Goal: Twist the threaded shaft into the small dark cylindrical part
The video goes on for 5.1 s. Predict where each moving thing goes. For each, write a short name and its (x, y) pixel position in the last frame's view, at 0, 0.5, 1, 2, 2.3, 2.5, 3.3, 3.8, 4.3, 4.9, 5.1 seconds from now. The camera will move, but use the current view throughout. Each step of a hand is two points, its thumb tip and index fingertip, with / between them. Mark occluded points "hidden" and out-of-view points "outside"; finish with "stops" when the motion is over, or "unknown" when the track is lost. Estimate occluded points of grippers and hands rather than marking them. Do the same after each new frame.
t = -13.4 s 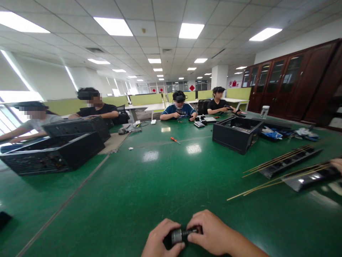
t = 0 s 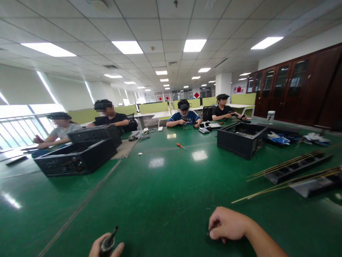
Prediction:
small dark cylindrical part with a metal band: hidden hidden outside outside outside (117, 251) (179, 227) (182, 228) (185, 229) (185, 234) (184, 232)
short threaded metal shaft: (209, 233) (202, 239) (201, 228) hidden hidden hidden (191, 217) (197, 222) (202, 226) stops
right hand: (213, 240)/(211, 240) (206, 247)/(203, 244) (204, 230)/(198, 240) (211, 238)/(193, 235) (211, 240)/(192, 235) (211, 241)/(192, 235) (192, 241)/(185, 212) (191, 232)/(191, 232) (197, 239)/(194, 233) (193, 237)/(193, 237) (192, 235)/(193, 235)

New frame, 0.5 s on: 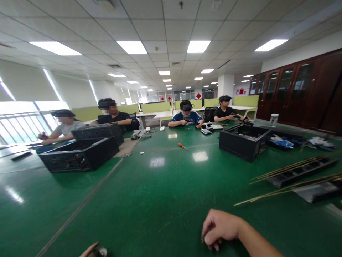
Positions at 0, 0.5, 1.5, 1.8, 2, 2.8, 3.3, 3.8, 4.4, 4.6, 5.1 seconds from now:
small dark cylindrical part with a metal band: hidden (102, 253) (102, 253) (102, 253) (118, 247) (179, 226) (182, 227) (186, 229) (185, 233) (184, 232) (183, 230)
short threaded metal shaft: (203, 239) (202, 228) hidden hidden hidden (192, 217) (198, 222) (202, 226) (201, 229) (200, 227) (199, 226)
right hand: (207, 247)/(204, 245) (205, 230)/(199, 239) (212, 239)/(194, 235) (212, 240)/(193, 234) (212, 241)/(193, 234) (192, 241)/(186, 211) (191, 231)/(191, 232) (198, 239)/(194, 233) (194, 237)/(194, 237) (193, 235)/(193, 235) (194, 234)/(195, 236)

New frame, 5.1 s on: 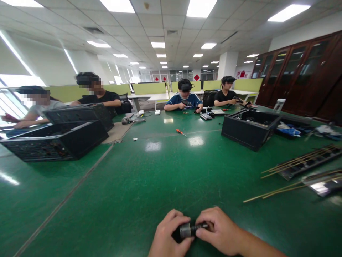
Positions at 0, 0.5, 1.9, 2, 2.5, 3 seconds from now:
left hand: (189, 237)/(193, 226) (188, 235)/(193, 224) (186, 234)/(189, 221) (184, 233)/(188, 220) (183, 230)/(186, 219) (182, 230)/(185, 217)
right hand: (198, 235)/(198, 237) (198, 235)/(197, 235) (198, 232)/(199, 233) (198, 231)/(199, 232) (199, 228)/(201, 231) (200, 227)/(202, 230)

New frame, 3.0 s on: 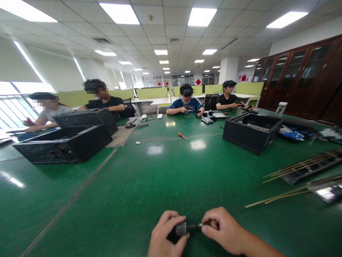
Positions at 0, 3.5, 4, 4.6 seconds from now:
right hand: (202, 231)/(204, 234) outside/(192, 245) (201, 250)/(192, 215) (199, 239)/(195, 234)

